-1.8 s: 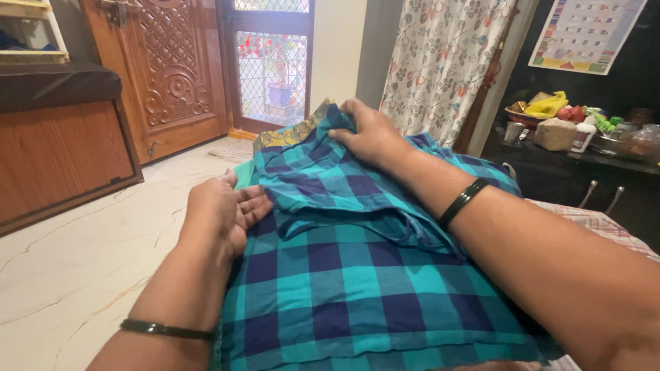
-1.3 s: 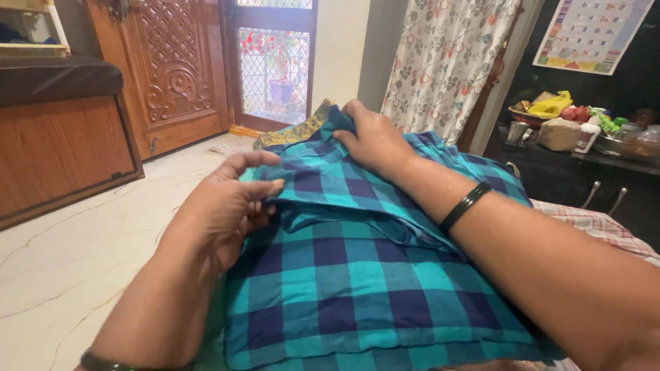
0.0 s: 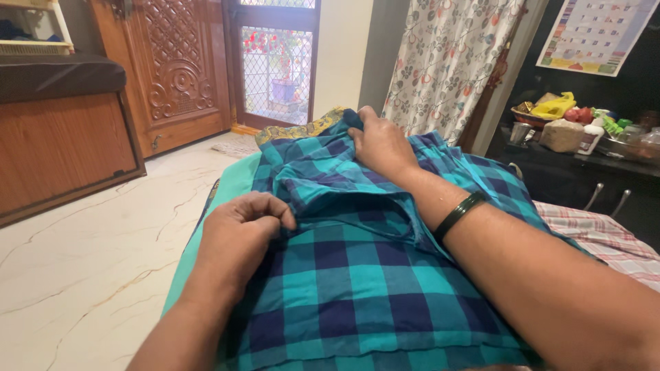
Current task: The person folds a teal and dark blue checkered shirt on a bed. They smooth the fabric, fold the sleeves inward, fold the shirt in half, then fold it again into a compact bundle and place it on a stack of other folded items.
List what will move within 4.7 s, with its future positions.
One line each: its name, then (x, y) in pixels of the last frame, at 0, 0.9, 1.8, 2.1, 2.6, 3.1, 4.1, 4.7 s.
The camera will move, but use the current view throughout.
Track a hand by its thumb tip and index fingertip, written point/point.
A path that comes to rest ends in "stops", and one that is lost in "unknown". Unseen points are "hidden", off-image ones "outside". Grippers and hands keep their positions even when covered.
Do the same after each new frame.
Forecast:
teal and navy checkered shirt: (335, 180) (339, 186) (364, 189) (371, 199) (370, 205) (367, 199) (372, 205) (363, 211)
left hand: (275, 226)/(288, 224) (272, 207)/(260, 204) (345, 176)/(327, 161) (351, 178)/(333, 159) (345, 180)/(343, 157) (349, 177)/(335, 155) (358, 179)/(341, 148) (341, 173)/(329, 148)
right hand: (352, 131)/(363, 115) (354, 128)/(364, 116) (360, 120)/(350, 99) (295, 123)/(287, 107) (282, 127)/(284, 110) (290, 101)/(282, 96) (285, 111)/(285, 104) (345, 163)/(340, 145)

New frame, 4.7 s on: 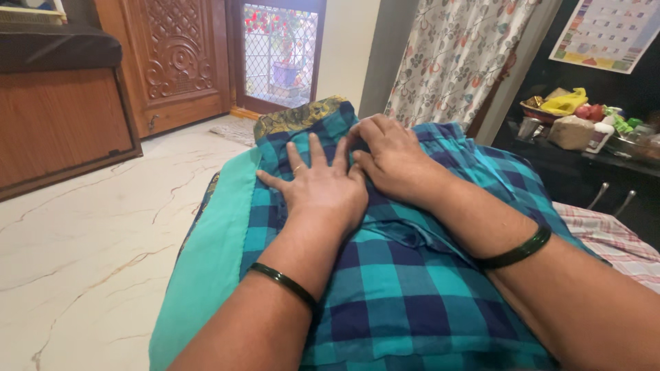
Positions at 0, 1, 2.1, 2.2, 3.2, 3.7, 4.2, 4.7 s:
teal and navy checkered shirt: (376, 206) (389, 183) (390, 179) (391, 179) (402, 174) (401, 178) (401, 174) (396, 178)
right hand: (359, 155)/(355, 136) (449, 132)/(451, 136) (475, 116)/(484, 121) (485, 105)/(494, 115) (485, 76)/(476, 82) (466, 147)/(456, 146) (485, 156)/(472, 171) (516, 187)/(479, 174)

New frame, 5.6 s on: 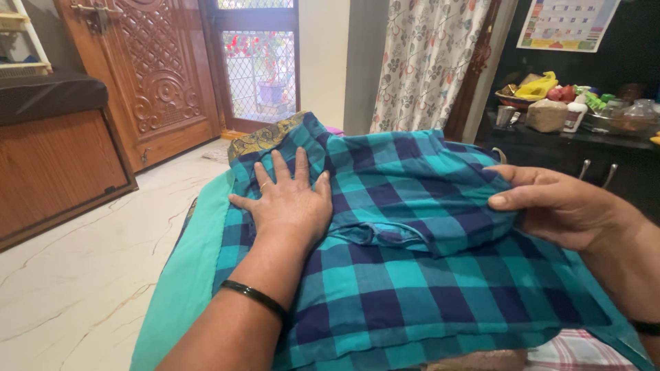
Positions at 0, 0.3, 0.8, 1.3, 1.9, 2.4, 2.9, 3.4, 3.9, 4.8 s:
teal and navy checkered shirt: (371, 188) (372, 190) (375, 190) (379, 185) (357, 191) (365, 191) (358, 188) (363, 186) (374, 188) (373, 185)
right hand: (504, 198)/(476, 185) (487, 228)/(468, 195) (453, 163)/(439, 123) (445, 151)/(442, 145) (352, 194)/(351, 160) (392, 169)/(408, 145) (399, 173)/(416, 145) (400, 175)/(422, 146) stops

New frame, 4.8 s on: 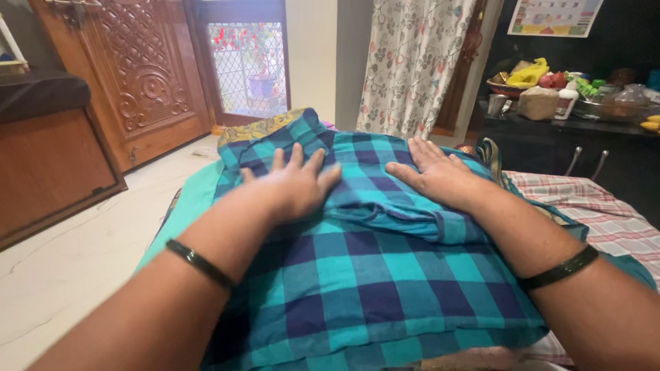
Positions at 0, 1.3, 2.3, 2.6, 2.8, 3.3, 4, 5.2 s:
teal and navy checkered shirt: (361, 180) (359, 185) (362, 180) (373, 174) (369, 173) (361, 175) (369, 177) (360, 161)
left hand: (334, 165)/(327, 146) (293, 143)/(287, 136) (356, 173)/(319, 137) (359, 180)/(318, 138) (358, 180)/(317, 139) (359, 183)/(318, 139) (355, 182)/(315, 138) (352, 175)/(313, 136)
right hand: (391, 172)/(413, 141) (391, 172)/(414, 140) (399, 168)/(421, 143) (415, 160)/(425, 148) (398, 146)/(408, 100) (380, 153)/(374, 135) (452, 261)/(436, 192) (371, 232)/(372, 173)

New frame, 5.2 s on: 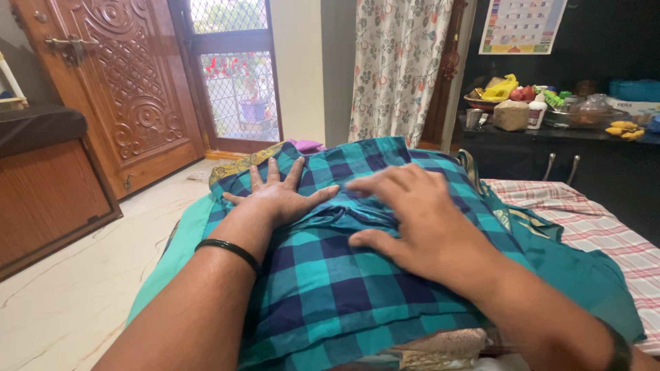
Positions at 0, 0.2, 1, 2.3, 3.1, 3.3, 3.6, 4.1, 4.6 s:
teal and navy checkered shirt: (345, 180) (333, 181) (342, 198) (344, 191) (319, 200) (312, 198) (314, 197) stops
right hand: (354, 243)/(353, 190) (330, 249)/(333, 217) (330, 159)/(325, 139) (363, 200)/(374, 168) (326, 191)/(326, 170) (322, 192)/(327, 165) (327, 193)/(333, 164) stops

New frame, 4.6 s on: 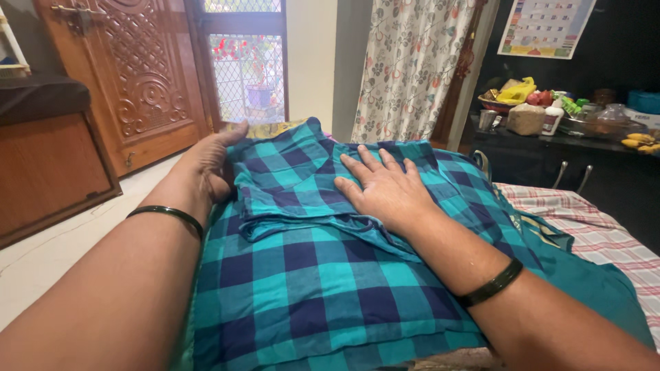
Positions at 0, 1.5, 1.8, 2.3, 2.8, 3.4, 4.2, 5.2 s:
teal and navy checkered shirt: (328, 185) (341, 194) (342, 195) (342, 193) (346, 199) (364, 198) (366, 198) (346, 197)
left hand: (250, 127)/(258, 135) (233, 114)/(261, 111) (346, 180)/(346, 146) (333, 182)/(328, 153) (341, 200)/(340, 169) (343, 199)/(336, 167) (316, 184)/(321, 148) (284, 194)/(269, 192)
right hand: (339, 185)/(345, 155) (353, 187)/(357, 153) (347, 184)/(352, 157) (357, 177)/(353, 156) (333, 189)/(316, 161) (401, 156)/(411, 137) (418, 183)/(433, 160) (416, 159)/(403, 139)

